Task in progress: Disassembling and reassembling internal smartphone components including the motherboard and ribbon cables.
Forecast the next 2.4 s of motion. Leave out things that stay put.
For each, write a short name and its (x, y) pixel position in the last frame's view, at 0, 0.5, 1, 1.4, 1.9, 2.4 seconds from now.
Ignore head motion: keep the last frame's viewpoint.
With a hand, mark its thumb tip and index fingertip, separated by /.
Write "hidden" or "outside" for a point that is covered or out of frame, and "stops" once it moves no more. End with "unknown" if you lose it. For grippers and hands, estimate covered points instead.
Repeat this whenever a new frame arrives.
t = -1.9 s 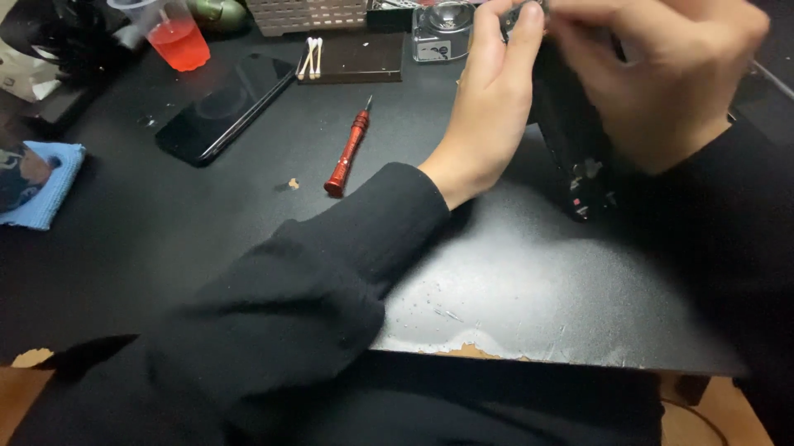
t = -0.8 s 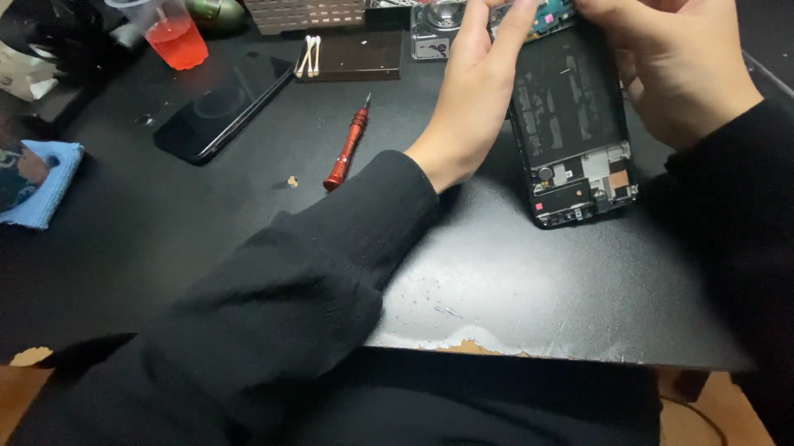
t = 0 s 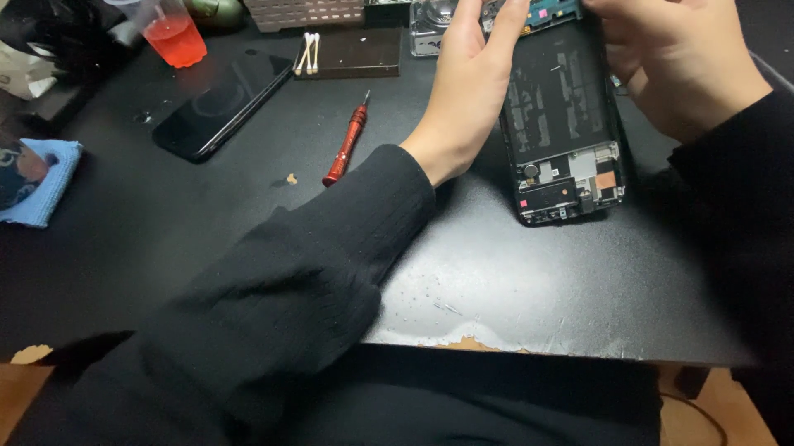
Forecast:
left hand: outside outside outside outside/(529, 6) outside outside

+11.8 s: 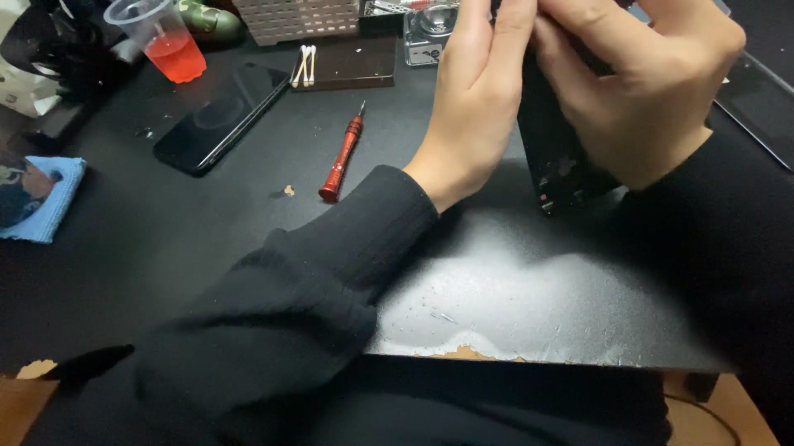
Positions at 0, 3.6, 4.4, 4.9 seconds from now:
opened smartphone chassis: (555, 124) (558, 115) (500, 132) (398, 109)
small teal circuit board: hidden (534, 14) (520, 36) (362, 22)
left hand: outside (540, 4)/(547, 21) (505, 39)/(486, 56) (375, 23)/(349, 44)
right hand: outside outside/(599, 9) (557, 19)/(551, 37) (521, 85)/(523, 85)

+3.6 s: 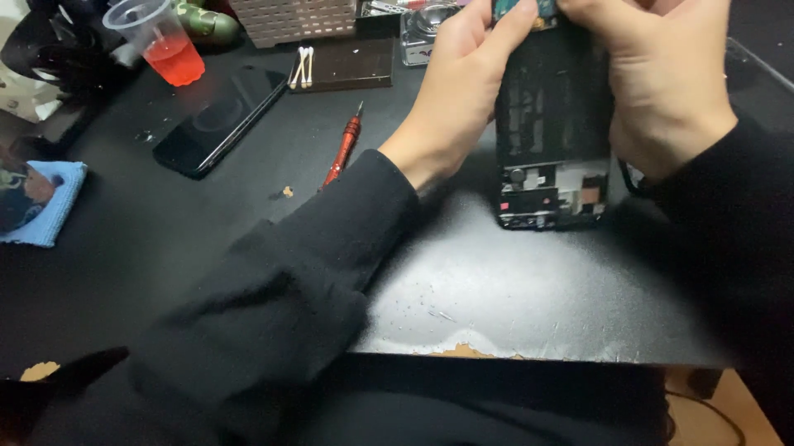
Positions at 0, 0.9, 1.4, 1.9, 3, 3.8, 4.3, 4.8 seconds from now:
opened smartphone chassis: (553, 111) (497, 129) (396, 108) (413, 117) (457, 168) (463, 179) (461, 244) (467, 174)
red precision screwdriver: (345, 146) (345, 146) (345, 146) (345, 146) (345, 146) (345, 146) (277, 165) (392, 27)
small teal circuit board: (527, 10) (516, 32) (359, 22) (388, 31) (431, 103) (434, 105) (445, 115) (456, 123)
left hand: outside/(541, 17) (500, 36)/(481, 53) (370, 22)/(344, 44) (388, 27)/(369, 43) (426, 103)/(399, 124) (485, 136)/(404, 91) (479, 183)/(441, 171) (475, 203)/(460, 154)
right hand: outside/(592, 4) (551, 15)/(546, 34) (518, 82)/(519, 82) unknown

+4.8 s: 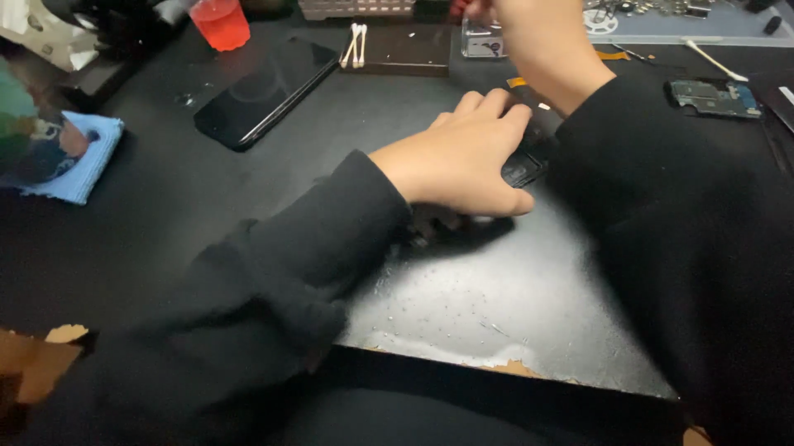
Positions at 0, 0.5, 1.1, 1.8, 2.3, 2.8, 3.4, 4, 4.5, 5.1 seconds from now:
opened smartphone chassis: (511, 173) (455, 168) (455, 168) (455, 168) (455, 168) (498, 155) (474, 139) (471, 142) (472, 135) (473, 153)
red precision screwdriver: (464, 9) (463, 19) (455, 26) (458, 21) (537, 19) (639, 15) (647, 30) (629, 47) (628, 49) (630, 40)
small teal circuit board: (509, 119) (519, 130) (519, 130) (519, 130) (519, 130) (527, 137) stops
left hand: (525, 204)/(512, 152) (398, 36)/(404, 38) (430, 68)/(432, 56) (430, 69)/(431, 56) (449, 60)/(441, 46) (541, 180)/(519, 131) (517, 174)/(514, 103) (507, 181)/(522, 137) (517, 168)/(514, 100) (539, 128)/(516, 99)
right hand: outside/(471, 5) outside/(465, 10) outside/(456, 12) outside/(465, 23) unknown

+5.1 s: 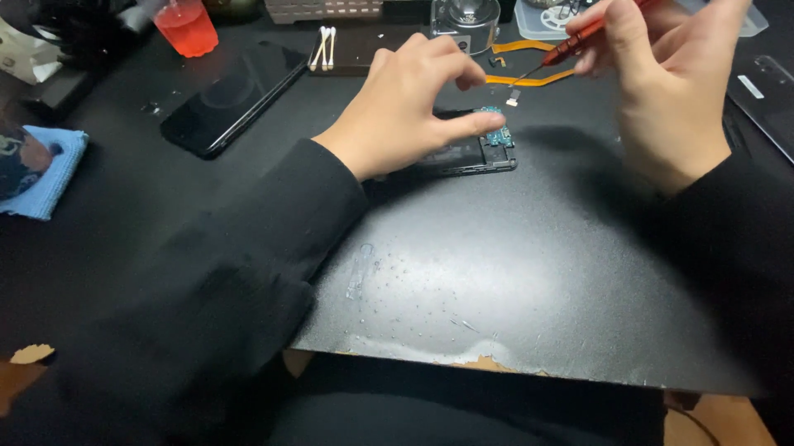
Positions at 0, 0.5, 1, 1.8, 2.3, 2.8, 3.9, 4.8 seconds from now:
opened smartphone chassis: (444, 151) (445, 130) (443, 136) (430, 126) (432, 127) (434, 125) (436, 134) (437, 134)
red precision screwdriver: (583, 35) (581, 44) (568, 59) (566, 55) (576, 49) (580, 46) (558, 72) (555, 79)
small teal circuit board: (496, 131) (494, 124) (492, 126) (501, 112) (505, 112) (505, 113) (498, 118) (497, 122)
left hand: (501, 124)/(479, 96) (496, 149)/(482, 104) (497, 178)/(484, 106) (508, 183)/(476, 94) stops
right hand: outside/(649, 0) (603, 9)/(647, 7) (578, 31)/(617, 27) (594, 10)/(582, 59) (617, 1)/(610, 35) (622, 3)/(622, 18) (585, 24)/(565, 59) (574, 37)/(561, 62)

